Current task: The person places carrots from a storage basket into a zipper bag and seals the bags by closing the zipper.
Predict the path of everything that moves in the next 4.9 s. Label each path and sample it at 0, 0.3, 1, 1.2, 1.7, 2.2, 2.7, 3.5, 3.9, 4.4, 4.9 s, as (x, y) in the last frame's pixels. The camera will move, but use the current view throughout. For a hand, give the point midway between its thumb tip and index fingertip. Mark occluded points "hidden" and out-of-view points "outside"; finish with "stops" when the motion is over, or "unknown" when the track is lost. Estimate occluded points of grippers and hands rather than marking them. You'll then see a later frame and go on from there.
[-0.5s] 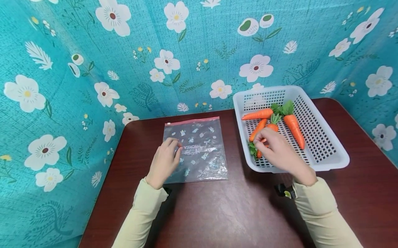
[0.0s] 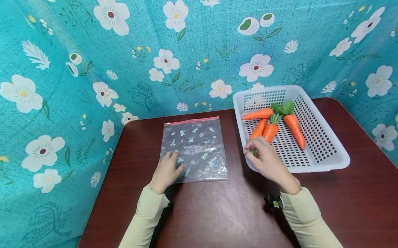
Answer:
clear zipper bag with red zip: (193, 149) (193, 149) (193, 149) (193, 149) (196, 155) (197, 157) (197, 158) (197, 159) (197, 159) (198, 159) (194, 155)
left hand: (185, 160) (184, 163) (187, 167) (187, 167) (189, 176) (181, 164) (174, 150) (177, 153) (176, 156) (172, 146) (170, 138)
right hand: (249, 151) (244, 147) (245, 145) stops

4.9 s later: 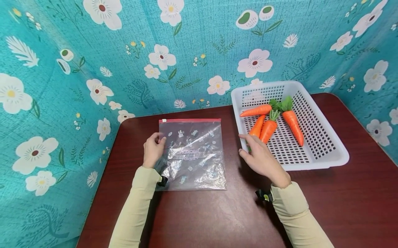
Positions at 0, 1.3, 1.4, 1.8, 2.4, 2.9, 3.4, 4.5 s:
clear zipper bag with red zip: (192, 153) (187, 166) (190, 166) (194, 167) (201, 169) (201, 175) (204, 175) (209, 164)
left hand: (167, 136) (174, 129) (178, 130) (189, 129) (210, 143) (217, 150) (216, 149) (209, 158)
right hand: (244, 142) (229, 143) (224, 147) (223, 157) (219, 149) (211, 152) (213, 152) (234, 130)

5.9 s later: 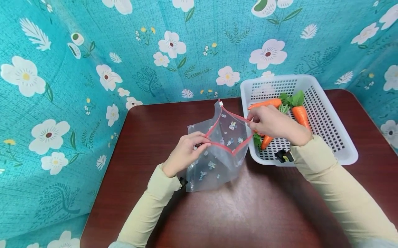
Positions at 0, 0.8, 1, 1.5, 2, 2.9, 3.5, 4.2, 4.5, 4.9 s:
carrot with green stalks: (267, 141) (267, 141) (267, 141) (267, 141) (267, 141) (268, 134) (271, 135) (284, 138) stops
right hand: (252, 124) (269, 110) (276, 110) (281, 120) (279, 121) (277, 122) (278, 123) (283, 123) stops

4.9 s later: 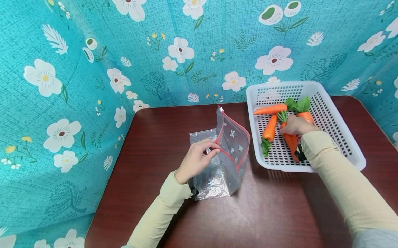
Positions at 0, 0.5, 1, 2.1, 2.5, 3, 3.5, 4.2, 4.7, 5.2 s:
carrot with green stalks: (291, 140) (293, 140) (295, 137) (292, 121) (289, 117) (285, 115) (282, 112) (278, 108) (272, 109) (271, 114)
right hand: (290, 127) (283, 126) (292, 125) (288, 118) (288, 116) (284, 115) (282, 113) (277, 108) (270, 109) (267, 114)

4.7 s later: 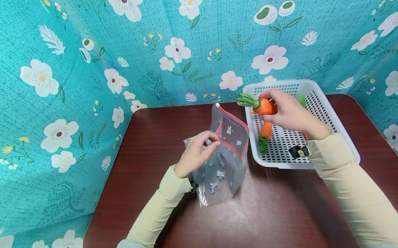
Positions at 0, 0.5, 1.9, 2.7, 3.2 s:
carrot with green stalks: (268, 107) (266, 112) (271, 119) (228, 142) (227, 143)
right hand: (265, 107) (263, 113) (259, 128) (256, 118) (268, 118)

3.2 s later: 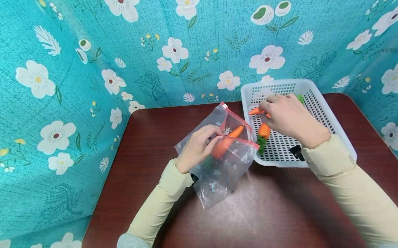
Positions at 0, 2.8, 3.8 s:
clear zipper bag with red zip: (217, 156) (224, 154) (226, 155)
carrot with green stalks: (226, 143) (224, 152) (221, 156)
left hand: (226, 138) (239, 137) (241, 145)

